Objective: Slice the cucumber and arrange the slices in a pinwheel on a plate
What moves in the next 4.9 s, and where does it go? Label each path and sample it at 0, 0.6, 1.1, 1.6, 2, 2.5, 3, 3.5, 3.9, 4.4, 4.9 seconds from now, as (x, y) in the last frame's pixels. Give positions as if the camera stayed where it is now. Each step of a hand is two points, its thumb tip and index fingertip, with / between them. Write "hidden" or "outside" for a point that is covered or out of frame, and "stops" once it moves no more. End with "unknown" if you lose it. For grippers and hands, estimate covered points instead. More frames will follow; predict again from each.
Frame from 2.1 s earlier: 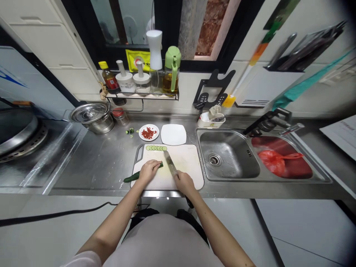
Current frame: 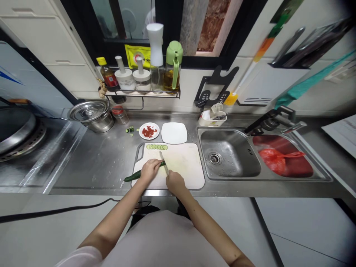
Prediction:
kitchen knife: (165, 165) (165, 166) (165, 167) (164, 164) (166, 167) (165, 164) (164, 163) (166, 167) (166, 170) (167, 169) (177, 168)
left hand: (160, 163)/(163, 162) (160, 163)/(162, 162) (160, 163)/(163, 162) (160, 163)/(163, 162) (160, 163)/(163, 162) (160, 162)/(163, 161) (160, 163)/(163, 161) (160, 159)/(163, 156) (160, 165)/(165, 164) (161, 163)/(164, 164) (164, 149)/(165, 147)
right hand: (170, 176)/(168, 176) (170, 177)/(168, 176) (169, 177)/(168, 176) (169, 174)/(167, 174) (172, 177)/(170, 177) (170, 175)/(169, 174) (169, 172)/(168, 172) (171, 176)/(169, 176) (172, 177)/(169, 176) (174, 178)/(171, 177) (184, 180)/(181, 180)

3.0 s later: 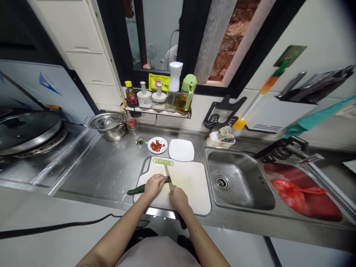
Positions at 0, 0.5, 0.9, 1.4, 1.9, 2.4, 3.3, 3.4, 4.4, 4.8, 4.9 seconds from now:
long dark green cucumber: (149, 186) (148, 186) (147, 186) (146, 186) (146, 186) (146, 186) (147, 185) (146, 184) (133, 166) stops
kitchen knife: (169, 180) (170, 185) (171, 188) (171, 187) (182, 188) (186, 187) (189, 181) stops
left hand: (165, 179)/(168, 178) (166, 175)/(169, 173) (165, 182)/(170, 181) (166, 180)/(169, 181) (170, 165)/(171, 164) (172, 163)/(173, 163) (153, 186)/(157, 179) (153, 184)/(155, 176) (140, 162)/(137, 156) (161, 171)/(161, 167) (166, 172)/(167, 169)
right hand: (173, 191)/(172, 191) (175, 196)/(173, 195) (176, 197)/(173, 195) (178, 198)/(174, 196) (188, 202)/(185, 202) (192, 201)/(189, 202) (193, 193)/(192, 192) stops

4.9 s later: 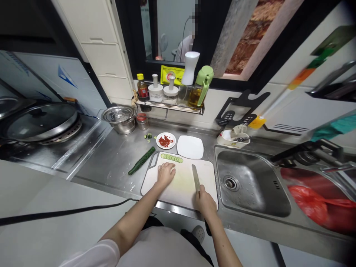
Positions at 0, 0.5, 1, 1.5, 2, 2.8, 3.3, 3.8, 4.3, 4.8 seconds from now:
kitchen knife: (196, 179) (197, 180) (196, 180) (192, 181) (179, 184) stops
round cucumber slice: (181, 160) (181, 160) (181, 163) (170, 172) stops
left hand: (174, 168)/(175, 165) (181, 161)/(181, 158) (180, 164)/(181, 164) (167, 170)/(169, 168) stops
right hand: (200, 192)/(198, 191) (200, 194)/(198, 191) (201, 194)/(199, 191) (197, 193)/(196, 192) (188, 195)/(186, 194) (186, 197)/(183, 193) stops

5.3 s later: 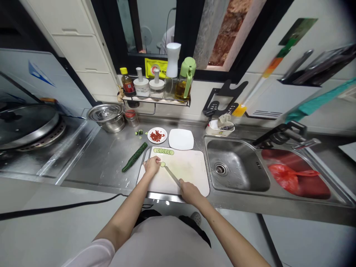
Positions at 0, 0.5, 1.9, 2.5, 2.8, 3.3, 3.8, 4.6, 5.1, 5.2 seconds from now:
kitchen knife: (174, 177) (188, 173) (187, 171) (187, 172) (187, 172) (187, 172) (187, 172) (180, 174) (174, 174) (174, 174)
round cucumber slice: (163, 164) (164, 164) (155, 155) stops
round cucumber slice: (172, 152) (172, 152) (172, 152) (172, 152) (173, 152) (170, 163) (165, 162) stops
left hand: (159, 162)/(160, 161) (163, 164)/(162, 163) (153, 154)/(154, 154) (171, 152)/(171, 149) (172, 152)/(173, 151) (168, 161)/(168, 161) (162, 164)/(163, 163) (164, 167)/(164, 163) stops
right hand: (184, 189)/(180, 186) (194, 183)/(193, 182) (193, 181)/(192, 181) (194, 182)/(192, 181) (194, 182)/(192, 181) (193, 182)/(192, 181) (193, 182)/(192, 181) (187, 185)/(185, 183) (183, 184)/(180, 183) (182, 184)/(180, 183)

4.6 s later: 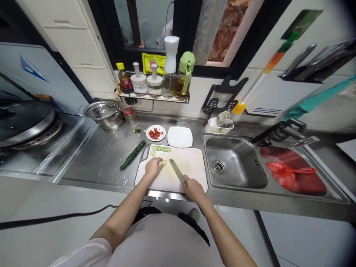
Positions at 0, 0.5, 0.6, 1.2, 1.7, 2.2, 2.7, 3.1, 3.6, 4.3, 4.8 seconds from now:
kitchen knife: (178, 172) (173, 172) (173, 171) (171, 171) (171, 172) (171, 172) (174, 176) (186, 172) stops
round cucumber slice: (164, 162) (164, 162) (164, 162) (165, 162) (165, 162) (164, 162) (165, 162) (165, 162) (155, 156) (153, 156) (152, 156)
left hand: (163, 164)/(162, 160) (163, 163)/(162, 160) (163, 163)/(163, 160) (164, 163)/(163, 160) (164, 163)/(163, 161) (164, 163)/(163, 160) (163, 163)/(163, 160) (163, 163)/(164, 160) (154, 158)/(155, 154) (151, 154)/(152, 153) (168, 150)/(168, 148)
right hand: (186, 182)/(184, 181) (181, 182)/(179, 181) (180, 182)/(178, 181) (179, 184)/(176, 181) (179, 185)/(176, 181) (179, 184)/(176, 180) (184, 190)/(180, 187) (193, 182)/(190, 182) (192, 179)/(190, 179) stops

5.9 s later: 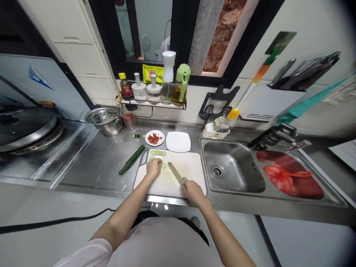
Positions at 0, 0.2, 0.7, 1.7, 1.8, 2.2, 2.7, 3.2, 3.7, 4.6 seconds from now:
kitchen knife: (176, 174) (172, 175) (171, 174) (170, 173) (171, 174) (171, 174) (172, 174) (171, 173) (175, 178) (183, 170)
round cucumber slice: (164, 165) (163, 165) (163, 165) (163, 165) (163, 165) (164, 165) (163, 165) (163, 165) (164, 166) (151, 162)
left hand: (160, 163)/(162, 162) (159, 163)/(162, 163) (159, 163)/(162, 163) (159, 163)/(162, 164) (160, 163)/(162, 164) (160, 162)/(162, 164) (160, 162)/(162, 164) (160, 162)/(163, 164) (163, 165)/(163, 164) (149, 161)/(150, 160)
right hand: (185, 185)/(183, 183) (181, 185)/(179, 183) (180, 184)/(178, 182) (180, 183)/(177, 181) (181, 183)/(177, 181) (181, 183)/(177, 181) (182, 184)/(179, 183) (181, 183)/(178, 182) (185, 187)/(182, 187) (190, 179)/(189, 179)

